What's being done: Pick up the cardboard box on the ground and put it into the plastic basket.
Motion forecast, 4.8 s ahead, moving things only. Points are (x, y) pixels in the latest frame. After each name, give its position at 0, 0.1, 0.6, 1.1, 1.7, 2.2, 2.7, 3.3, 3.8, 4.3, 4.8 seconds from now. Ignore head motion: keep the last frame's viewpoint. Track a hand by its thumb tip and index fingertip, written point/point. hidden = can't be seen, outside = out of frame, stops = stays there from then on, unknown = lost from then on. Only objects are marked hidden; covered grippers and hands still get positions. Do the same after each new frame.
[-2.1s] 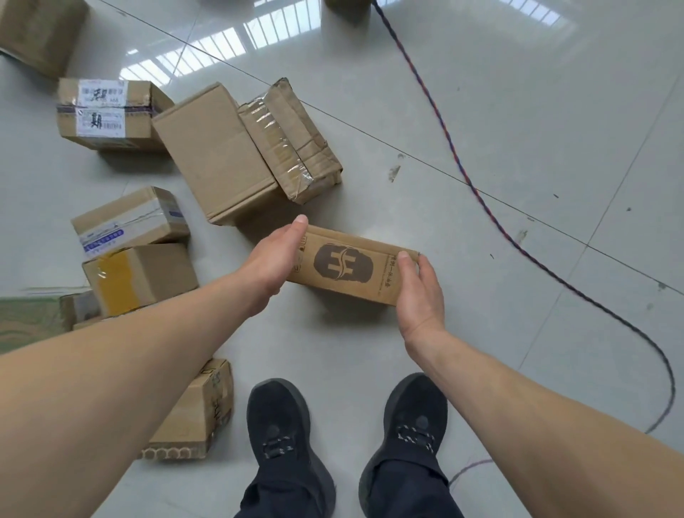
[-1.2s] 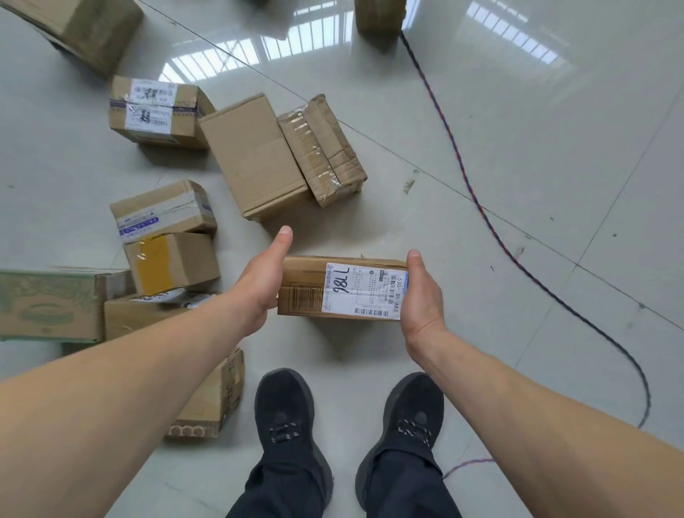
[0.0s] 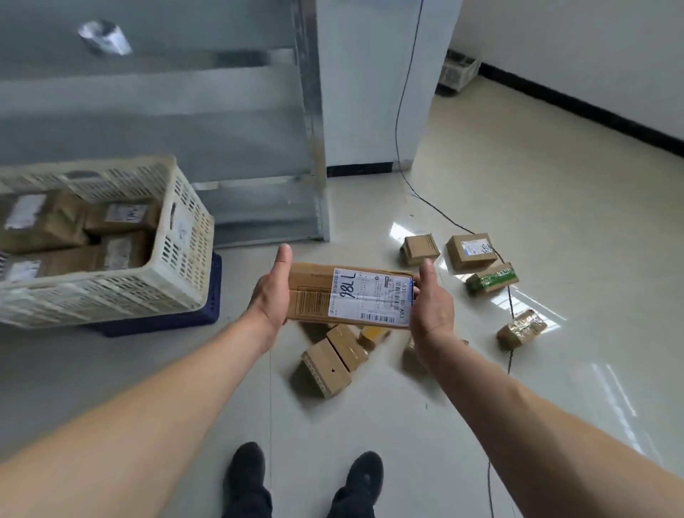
narrow cardboard box with label marked 7786: (351, 296) (314, 294) (33, 286) outside outside outside outside (2, 243) stops
left hand: (282, 246)/(317, 276) (239, 246)/(283, 276) outside/(52, 263) outside outside outside outside outside outside outside outside
right hand: (425, 255)/(397, 291) (387, 247)/(364, 287) (111, 213)/(133, 262) (30, 181)/(18, 218) (28, 130)/(45, 163) outside/(8, 174) (29, 197)/(20, 216) (21, 220)/(40, 243) (37, 227)/(40, 241) outside/(26, 192) outside

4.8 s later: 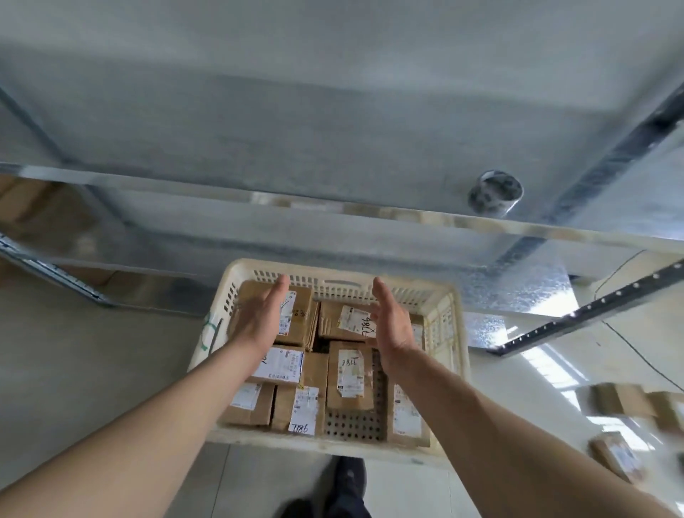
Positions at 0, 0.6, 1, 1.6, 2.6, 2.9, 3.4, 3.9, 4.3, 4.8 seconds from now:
left hand: (285, 270)/(295, 284) (472, 345)/(449, 339) outside/(671, 463) outside outside outside outside outside outside outside
right hand: (375, 278)/(368, 283) (580, 409)/(547, 404) outside outside outside outside outside outside outside outside

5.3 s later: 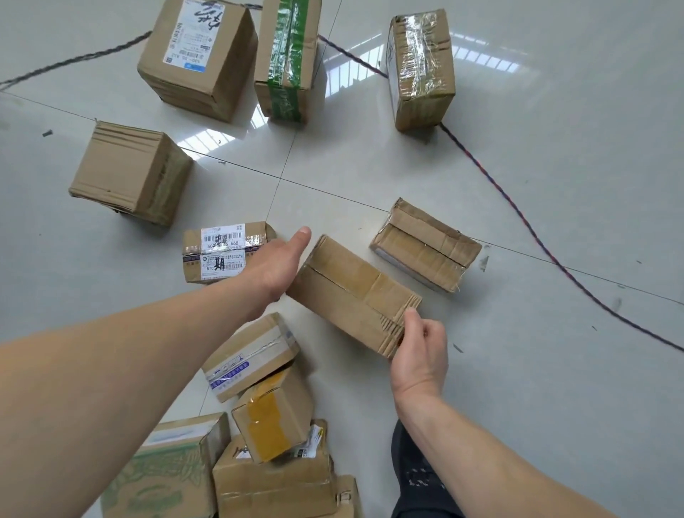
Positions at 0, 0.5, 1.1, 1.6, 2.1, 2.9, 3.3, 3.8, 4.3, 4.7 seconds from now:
cardboard box with orange-edged white label: (354, 296) (349, 291) (334, 304) (242, 314) hidden hidden hidden hidden hidden hidden
left hand: (302, 224)/(301, 258) (307, 222)/(300, 250) (300, 229)/(308, 259) outside/(83, 265) unknown
right hand: (413, 307)/(405, 326) (410, 311)/(393, 334) (389, 300)/(373, 303) (428, 262)/(357, 310) unknown

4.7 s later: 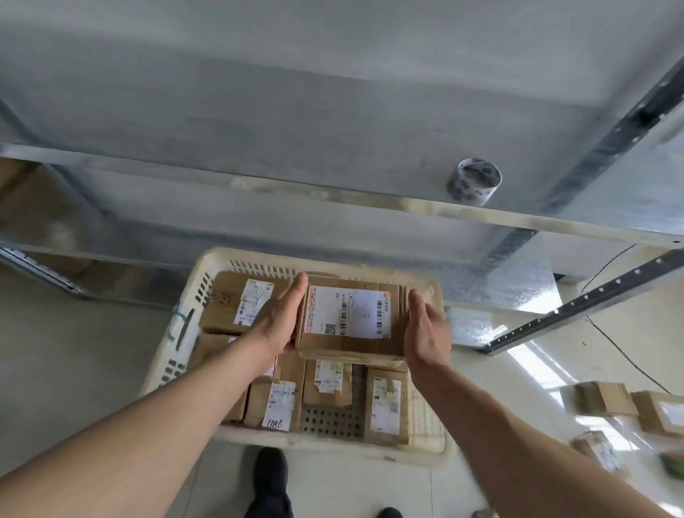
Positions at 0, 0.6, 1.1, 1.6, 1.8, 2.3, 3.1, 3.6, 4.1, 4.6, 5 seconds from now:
cardboard box with orange-edged white label: (353, 320) (300, 366) (294, 394) (303, 390) (303, 387) (298, 392) (297, 401) (296, 405) (295, 409) (292, 405) (293, 401)
left hand: (304, 270)/(324, 297) (264, 322)/(273, 351) (268, 356)/(278, 388) (281, 362)/(291, 398) (283, 368)/(288, 397) (279, 375)/(278, 379) (270, 401)/(268, 380) (269, 405)/(268, 382) (273, 401)/(267, 388) (271, 396)/(268, 394) (269, 393)/(269, 384)
right hand: (418, 287)/(399, 315) (345, 332)/(337, 360) (326, 362)/(327, 388) (332, 355)/(333, 379) (329, 351)/(335, 374) (328, 358)/(326, 382) (324, 368)/(323, 390) (325, 380)/(323, 405) (328, 390)/(324, 404) (324, 386)/(322, 403) (300, 385)/(319, 389)

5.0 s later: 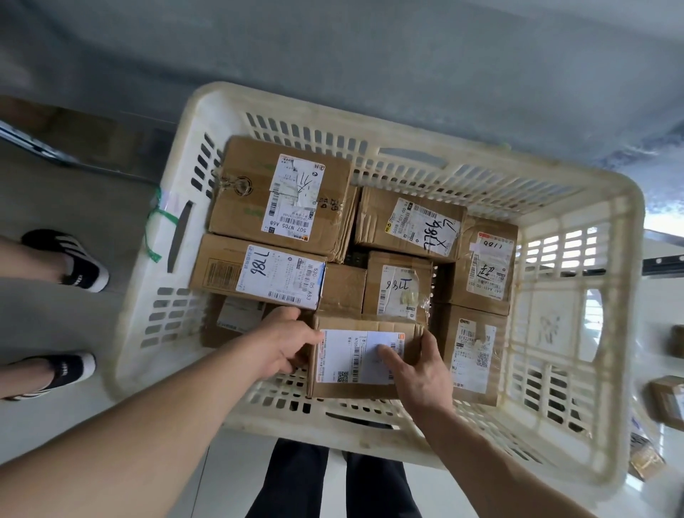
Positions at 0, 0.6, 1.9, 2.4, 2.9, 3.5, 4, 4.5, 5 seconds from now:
cardboard box with orange-edged white label: (361, 358) (366, 352) (328, 348) (318, 353) (293, 354) (263, 347) (209, 337) (213, 337) (207, 336)
left hand: (323, 342)/(321, 324) (322, 350)/(331, 336) (291, 338)/(296, 336) (275, 351)/(286, 335) (251, 343)/(260, 331) (281, 366)/(243, 316) (263, 369)/(255, 331) stops
right hand: (378, 344)/(398, 342) (375, 338)/(400, 330) (340, 349)/(370, 334) (332, 349)/(361, 344) (323, 366)/(338, 349) (297, 353)/(319, 345) (281, 364)/(278, 358) (269, 358)/(272, 341) (270, 362)/(267, 354)

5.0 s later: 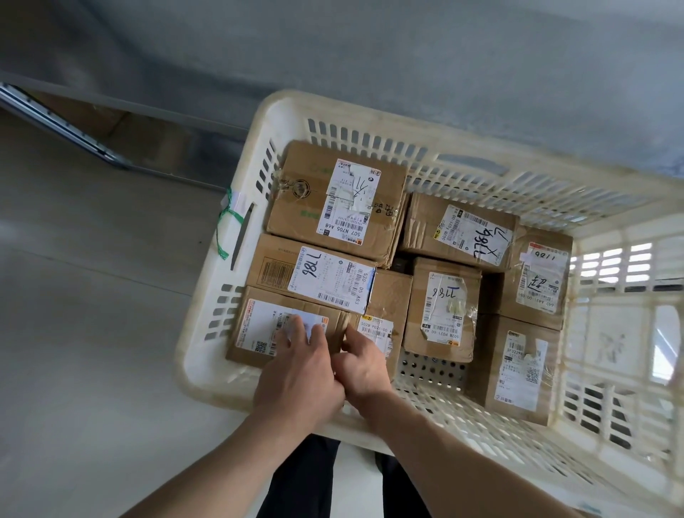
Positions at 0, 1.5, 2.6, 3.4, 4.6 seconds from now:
cardboard box with orange-edged white label: (286, 330) (303, 345) (286, 331) (295, 334) (295, 334)
left hand: (324, 370)/(319, 328) (402, 359)/(367, 296) (309, 356)/(303, 339) (299, 354)/(290, 326) outside/(618, 351)
right hand: (333, 361)/(328, 353) (492, 355)/(508, 292) (313, 349)/(331, 342) (342, 361)/(349, 332) outside

